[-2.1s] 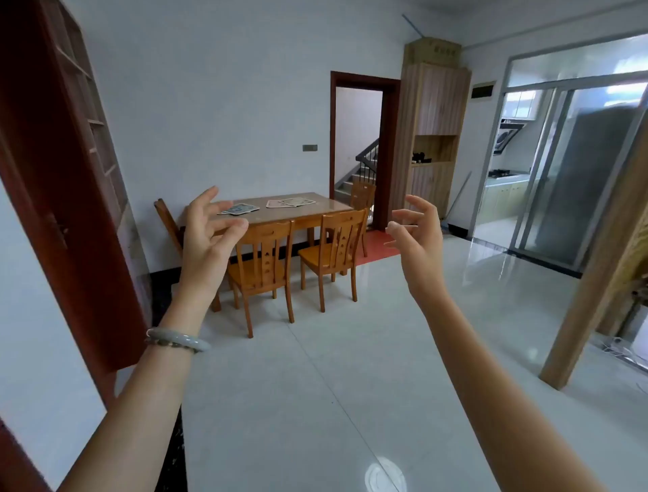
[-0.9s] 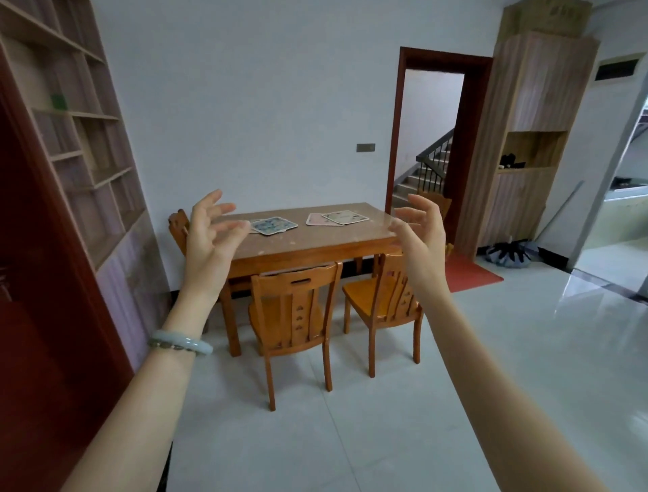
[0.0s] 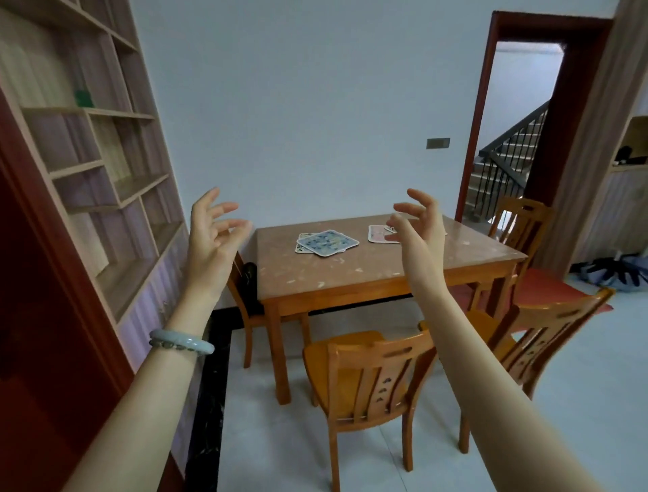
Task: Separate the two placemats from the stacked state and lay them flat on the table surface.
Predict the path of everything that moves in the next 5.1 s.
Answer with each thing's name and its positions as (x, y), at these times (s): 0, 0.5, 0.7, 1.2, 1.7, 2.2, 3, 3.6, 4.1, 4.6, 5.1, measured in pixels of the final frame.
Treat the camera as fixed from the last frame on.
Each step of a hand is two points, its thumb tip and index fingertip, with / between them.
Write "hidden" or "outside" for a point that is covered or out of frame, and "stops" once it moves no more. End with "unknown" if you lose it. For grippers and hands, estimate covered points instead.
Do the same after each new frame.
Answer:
blue floral placemat: (328, 242) (328, 242) (328, 242) (328, 242) (328, 242) (328, 242) (328, 242) (328, 242) (328, 242) (327, 245) (338, 253)
left hand: (250, 222)/(223, 191) (233, 208)/(221, 189) (240, 194)/(231, 179) (247, 179)/(242, 171) (252, 172)/(252, 165) (262, 173)/(264, 167) (281, 192)/(284, 188) (303, 211)/(306, 209) (311, 236)/(311, 237) (309, 237)/(310, 237) (321, 241)/(322, 241)
right hand: (394, 215)/(407, 190) (329, 195)/(338, 180) (320, 185)/(329, 173) (310, 174)/(317, 166) (300, 171)/(307, 163) (301, 175)/(305, 167) (316, 195)/(321, 189) (330, 215)/(334, 214) (336, 247)/(342, 251) (336, 253)/(337, 255) (342, 262)/(343, 263)

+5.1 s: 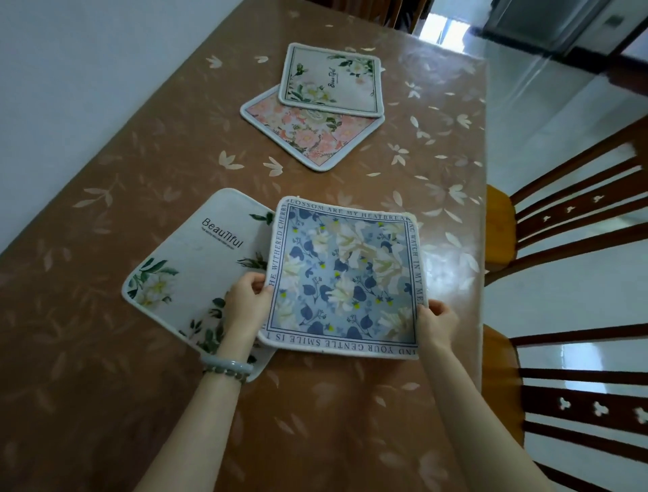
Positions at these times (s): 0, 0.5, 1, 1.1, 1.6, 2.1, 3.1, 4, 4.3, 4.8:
blue floral placemat: (344, 276) (369, 287) stops
white floral placemat without border lines: (211, 277) (211, 277) (211, 277) (211, 277) (211, 277) (229, 279) (174, 372) (185, 445) (189, 442) (194, 434)
left hand: (269, 283)/(270, 280) (253, 293)/(256, 284) (177, 289)/(178, 278) (169, 300)/(171, 285) (138, 284)/(144, 275) (164, 259)/(150, 248) (58, 358)/(60, 348) (68, 436)/(71, 427) (92, 426)/(78, 403) (185, 349)/(193, 314)
right hand: (418, 307)/(417, 305) (433, 306)/(438, 291) (312, 290)/(307, 278) (307, 297)/(305, 283) (285, 328)/(289, 313) (291, 327)/(303, 318) (264, 404)/(268, 400) (282, 478)/(281, 477) (276, 455)/(282, 451) (233, 366)/(237, 333)

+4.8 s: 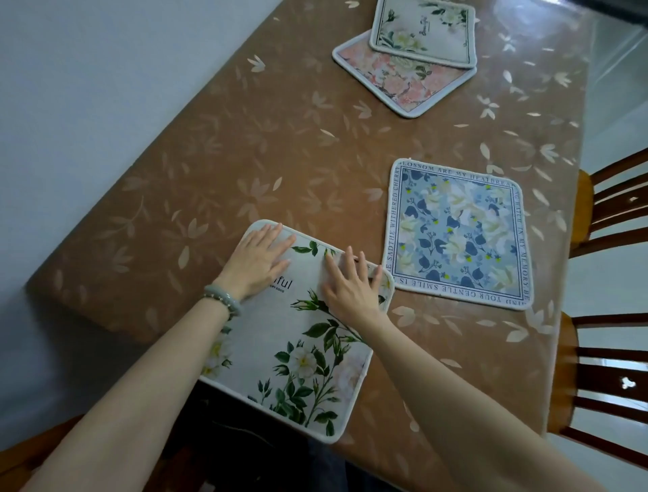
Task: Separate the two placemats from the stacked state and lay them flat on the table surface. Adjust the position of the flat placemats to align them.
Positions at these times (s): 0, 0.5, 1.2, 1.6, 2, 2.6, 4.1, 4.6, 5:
blue floral placemat: (457, 230) (457, 230) (457, 230) (457, 230) (457, 230) (457, 230) (457, 230) (460, 237) (484, 221)
left hand: (288, 258)/(291, 233) (261, 285)/(264, 253) (263, 374)/(243, 327) (269, 349)/(249, 319) (321, 356)/(231, 286) (479, 422)/(354, 293) (468, 274)/(423, 278) (437, 285)/(428, 286) (453, 273)/(455, 271)
right hand: (326, 280)/(329, 254) (345, 306)/(360, 274) (302, 417)/(309, 365) (333, 349)/(345, 317) (508, 305)/(554, 226) outside (487, 175)/(478, 163) (473, 172)/(465, 176) (499, 155)/(502, 160)

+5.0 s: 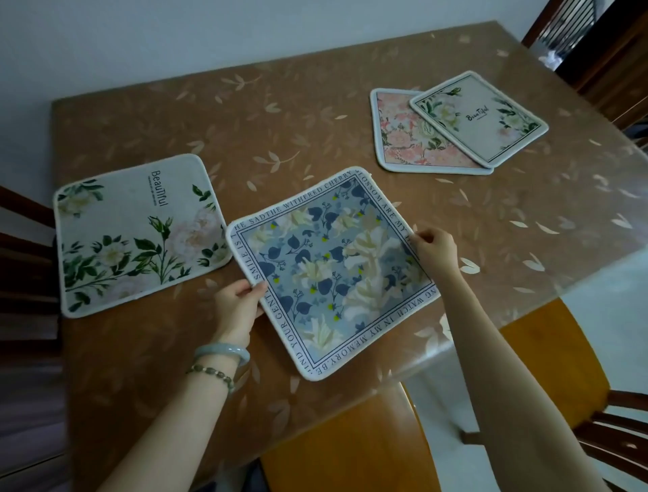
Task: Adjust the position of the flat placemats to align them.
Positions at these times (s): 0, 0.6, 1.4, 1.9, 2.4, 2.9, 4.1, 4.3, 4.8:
blue floral placemat: (335, 270) (334, 316) (321, 323) (316, 327) (321, 326) (317, 324) (337, 299) stops
left hand: (265, 284)/(266, 282) (264, 317)/(260, 318) (248, 329)/(237, 330) (284, 299)/(271, 265) (281, 300)/(265, 265) (288, 335)/(277, 298) (48, 213)/(42, 98) outside unknown
right hand: (411, 234)/(412, 242) (411, 289)/(412, 294) (396, 301)/(393, 303) (307, 275)/(305, 250) (318, 272)/(321, 238) (348, 304)/(357, 271) (423, 291)/(539, 218) (461, 353)/outside unknown

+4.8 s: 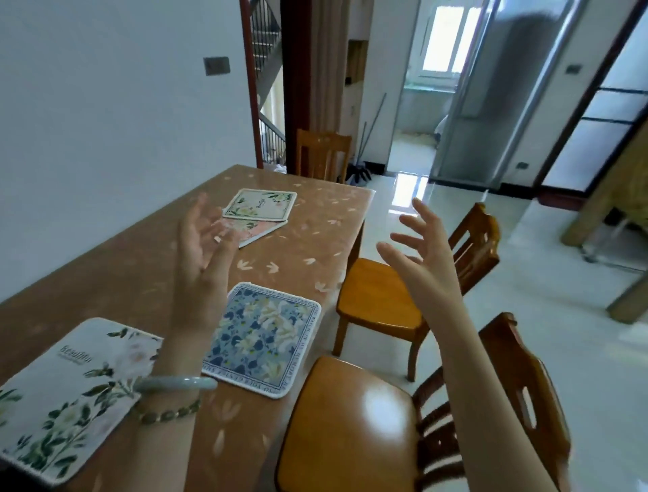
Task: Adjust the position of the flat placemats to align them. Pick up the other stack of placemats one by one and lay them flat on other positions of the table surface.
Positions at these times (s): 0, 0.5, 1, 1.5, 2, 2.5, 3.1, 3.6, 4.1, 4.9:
left hand: (235, 227)/(208, 192) (432, 248)/(405, 202) outside/(618, 238) outside/(645, 205) (617, 161)/(596, 150) (572, 134)/(557, 127) (483, 123)/(474, 117) (437, 119)/(424, 116) (409, 118)/(399, 116) (365, 124)/(359, 123)
right hand: (374, 238)/(408, 196) (606, 293)/outside outside outside outside (616, 139)/(625, 127) (513, 118)/(513, 109) (445, 107)/(441, 100) (396, 105)/(389, 98) (343, 110)/(332, 105)

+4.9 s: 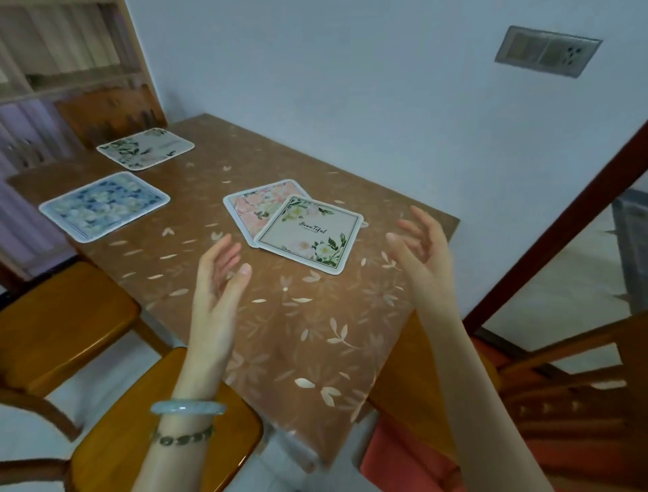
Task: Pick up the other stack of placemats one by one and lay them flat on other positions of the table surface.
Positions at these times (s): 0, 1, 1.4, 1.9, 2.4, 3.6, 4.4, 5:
white floral placemat with dark border lines: (311, 231) (311, 231) (311, 231) (314, 231) (315, 230) (373, 251) (376, 272) (375, 273)
left hand: (249, 264)/(235, 235) (318, 189)/(304, 176) (296, 204)/(286, 194) (281, 221)/(274, 224) (274, 219)/(272, 222) (356, 284)/(354, 289) (361, 306)/(359, 306) (361, 301)/(330, 277)
right hand: (387, 233)/(411, 204) (395, 187)/(399, 178) (359, 209)/(362, 203) (344, 236)/(350, 238) (349, 236)/(346, 238) (396, 218)/(392, 222) (393, 237)/(387, 237) (388, 245)/(382, 240)

